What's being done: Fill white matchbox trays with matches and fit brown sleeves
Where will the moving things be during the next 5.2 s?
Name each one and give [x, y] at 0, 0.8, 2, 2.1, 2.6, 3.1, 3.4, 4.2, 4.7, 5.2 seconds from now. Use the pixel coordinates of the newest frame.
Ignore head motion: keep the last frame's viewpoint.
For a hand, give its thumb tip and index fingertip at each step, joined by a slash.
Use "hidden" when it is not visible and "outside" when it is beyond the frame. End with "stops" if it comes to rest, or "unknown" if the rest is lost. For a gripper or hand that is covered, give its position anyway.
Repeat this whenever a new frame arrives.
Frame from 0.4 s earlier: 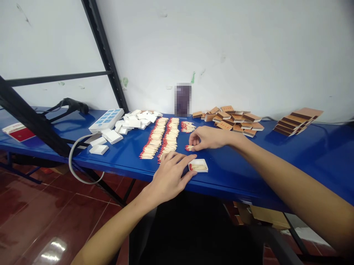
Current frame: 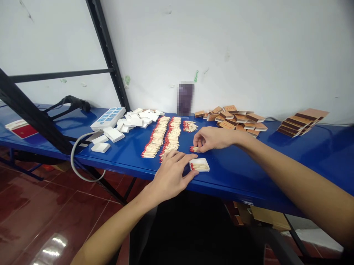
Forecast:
small bunch of red-tipped matches: [195, 149] [199, 150] [198, 161] [198, 161] [196, 161] [199, 157] stops
left hand: [198, 171]/[199, 157] [196, 171]/[196, 148] [197, 169]/[191, 161] [196, 170]/[191, 161] [195, 171]/[193, 161] [198, 172]/[196, 163] [198, 171]/[198, 163] [200, 173]/[199, 166] [199, 172]/[198, 169] [199, 172]/[199, 165]
right hand: [199, 152]/[198, 150] [202, 152]/[203, 153] [195, 170]/[195, 171] [195, 171]/[196, 174] [197, 174]/[197, 175] [206, 165]/[207, 166] [203, 164]/[204, 164] [201, 163]/[206, 165] [202, 162]/[207, 162] [202, 165]/[203, 162]

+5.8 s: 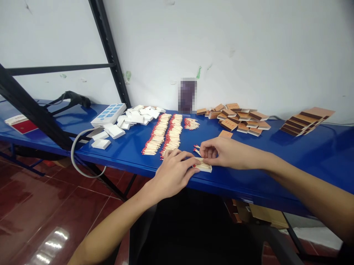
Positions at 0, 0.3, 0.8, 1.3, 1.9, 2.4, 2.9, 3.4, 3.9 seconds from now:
small bunch of red-tipped matches: [199, 151] [199, 151] [199, 151] [201, 153] [199, 161] [201, 163] [201, 163] [201, 162] [200, 166]
brown matchbox sleeve: [226, 135] [226, 135] [226, 135] [226, 135] [226, 135] [226, 135] [222, 150] [219, 164] [218, 167]
left hand: [199, 168]/[200, 165] [199, 170]/[200, 164] [199, 171]/[200, 164] [199, 170]/[199, 162] [199, 170]/[198, 154] [200, 171]/[197, 162] [200, 170]/[197, 161] [200, 169]/[198, 157] [201, 175]/[201, 156]
right hand: [201, 163]/[205, 162] [205, 150]/[207, 152] [199, 154]/[204, 153] [200, 156]/[205, 156] [200, 165]/[205, 167] [200, 161]/[204, 166] [219, 142]/[209, 139] [212, 169]/[204, 153] [212, 176]/[201, 159]

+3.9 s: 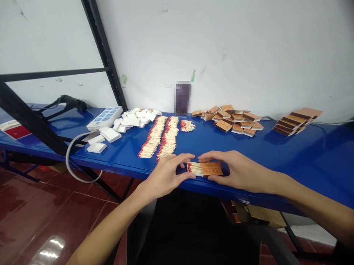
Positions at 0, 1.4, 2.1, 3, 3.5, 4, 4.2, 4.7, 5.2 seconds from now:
brown matchbox sleeve: [212, 169] [281, 129] [289, 124] [284, 122] stops
empty white matchbox tray: hidden hidden hidden [137, 120] [201, 158] [205, 159] [203, 160] stops
left hand: [196, 177]/[195, 158] [193, 176]/[196, 165] [193, 174]/[195, 167] [144, 119]/[139, 117] [198, 164]/[210, 149] [200, 166]/[208, 159] [201, 165]/[206, 156] [206, 178]/[216, 174] [191, 173]/[194, 173]
right hand: [207, 178]/[197, 161] [274, 132]/[269, 132] [293, 115]/[288, 115] [219, 129]/[212, 126] [192, 132]/[187, 124] [191, 130]/[190, 132] [191, 131]/[191, 132] [190, 134]/[190, 135] [191, 136]/[189, 138]

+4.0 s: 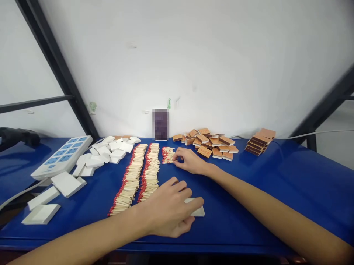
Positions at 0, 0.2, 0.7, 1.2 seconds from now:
few red-tipped matches: [171, 160] [171, 161] [170, 164] [173, 168]
left hand: [191, 218]/[198, 205] [192, 217]/[195, 201] [201, 250]/[212, 242] [182, 238]/[185, 235]
right hand: [174, 162]/[174, 164] [175, 164]/[175, 165] [174, 167]/[174, 169] [175, 170]/[174, 173]

